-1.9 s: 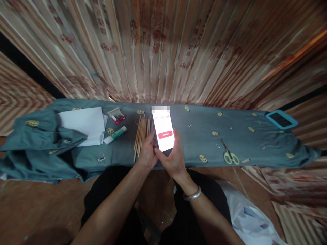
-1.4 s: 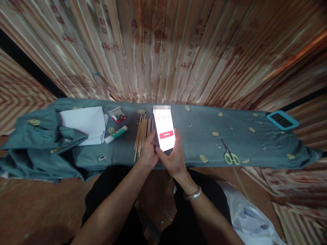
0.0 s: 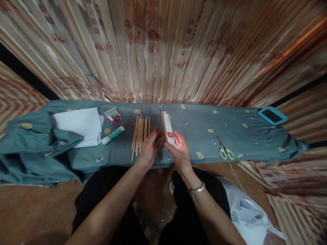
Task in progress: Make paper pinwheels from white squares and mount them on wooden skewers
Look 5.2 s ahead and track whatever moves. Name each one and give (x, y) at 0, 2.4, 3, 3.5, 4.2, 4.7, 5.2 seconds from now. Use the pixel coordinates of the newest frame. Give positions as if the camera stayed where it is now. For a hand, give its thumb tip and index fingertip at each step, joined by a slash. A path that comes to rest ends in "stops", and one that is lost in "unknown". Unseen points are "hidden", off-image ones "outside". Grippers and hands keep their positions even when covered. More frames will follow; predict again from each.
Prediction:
smartphone: (169, 129) (242, 134) stops
bunch of wooden skewers: (141, 134) (141, 134) (141, 134) (141, 136) (132, 133) (122, 136) (122, 137)
white paper square: (79, 126) (79, 126) (79, 126) (78, 125) (77, 126) (77, 127) (71, 119)
left hand: (158, 131)/(160, 130) (145, 132)/(146, 129) (113, 134)/(113, 128) (102, 135)/(100, 128) (94, 134)/(97, 136) (90, 131)/(93, 133) (79, 123)/(81, 122)
right hand: (166, 143)/(174, 130) (223, 127)/(235, 123) (144, 146)/(148, 130) (127, 148)/(135, 131) (125, 141)/(126, 130) (117, 143)/(121, 129) (120, 140)/(125, 126)

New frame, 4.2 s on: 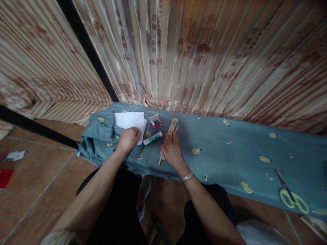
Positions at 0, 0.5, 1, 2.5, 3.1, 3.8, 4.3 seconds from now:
bunch of wooden skewers: (169, 139) (161, 140) (161, 140) (163, 139) stops
white paper square: (130, 124) (131, 125) (130, 119) (198, 150) (195, 148) stops
left hand: (139, 133)/(140, 135) (137, 130)/(138, 131) (134, 122)/(135, 122) (191, 160)/(195, 155) (193, 173)/(198, 158) unknown
right hand: (162, 145)/(164, 135) (156, 145)/(160, 132) (159, 143)/(164, 131) (204, 158)/(200, 156) (202, 149)/(201, 143) (201, 148)/(198, 144) (201, 149)/(198, 145)

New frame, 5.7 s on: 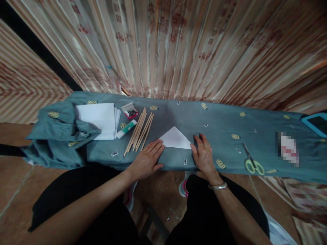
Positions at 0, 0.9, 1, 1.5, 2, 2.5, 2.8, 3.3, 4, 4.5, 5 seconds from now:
right hand: (192, 144)/(194, 136) (197, 146)/(194, 137) (197, 146)/(194, 137) (197, 146)/(194, 137) (197, 146)/(194, 137) (197, 146)/(194, 137) (196, 146)/(194, 137) (197, 146)/(195, 137) (197, 146)/(194, 137) (198, 146)/(194, 137) (194, 148)/(188, 137)

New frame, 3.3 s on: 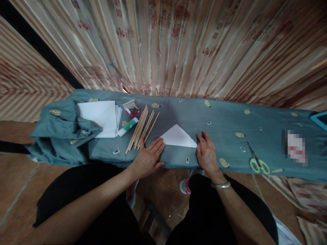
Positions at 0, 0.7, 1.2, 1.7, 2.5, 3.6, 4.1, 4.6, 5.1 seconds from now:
white paper square: (177, 137) (177, 137) (178, 137) (177, 137) (175, 138) (177, 139) (179, 138) (181, 141) (181, 144)
right hand: (199, 144)/(197, 135) (199, 144)/(197, 135) (200, 145)/(196, 135) (196, 146)/(190, 135) (194, 156)/(187, 147) (187, 140)/(187, 133) (186, 145)/(184, 144) (199, 140)/(191, 139) (198, 149)/(190, 145)

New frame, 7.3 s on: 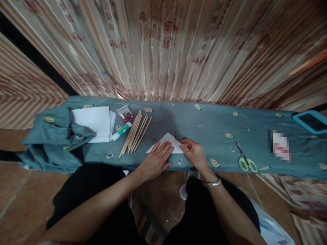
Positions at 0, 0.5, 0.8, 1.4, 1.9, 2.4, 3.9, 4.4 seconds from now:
left hand: (171, 164)/(174, 149) (171, 164)/(173, 149) (171, 165)/(173, 149) (172, 167)/(172, 149) (172, 168)/(172, 149) (152, 168)/(154, 151) (156, 158)/(155, 145) (161, 144)/(159, 134)
right hand: (180, 145)/(179, 142) (180, 145)/(179, 142) (181, 145)/(179, 141) (173, 150)/(177, 139) (174, 151)/(179, 139) (191, 151)/(193, 141) (183, 150)/(183, 146) (187, 142)/(187, 142)

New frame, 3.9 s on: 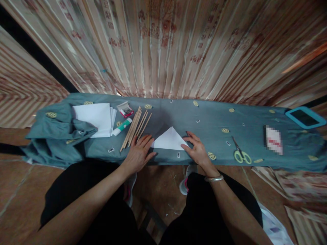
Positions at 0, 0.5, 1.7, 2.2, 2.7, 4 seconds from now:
white paper square: (171, 140) (172, 140) (165, 124) (164, 119) (165, 119) (156, 108)
green-handled scissors: (240, 153) (240, 153) (237, 148) (237, 151) (200, 138) (189, 136)
left hand: (156, 152)/(155, 140) (161, 137)/(158, 129) (154, 126)/(152, 126) (153, 122)/(152, 122) (155, 121)/(152, 123) (149, 114)/(148, 115)
right hand: (181, 144)/(181, 141) (186, 136)/(185, 136) (236, 150)/(238, 148) (235, 155)/(240, 154) (200, 141)/(201, 134) (193, 140)/(189, 139)

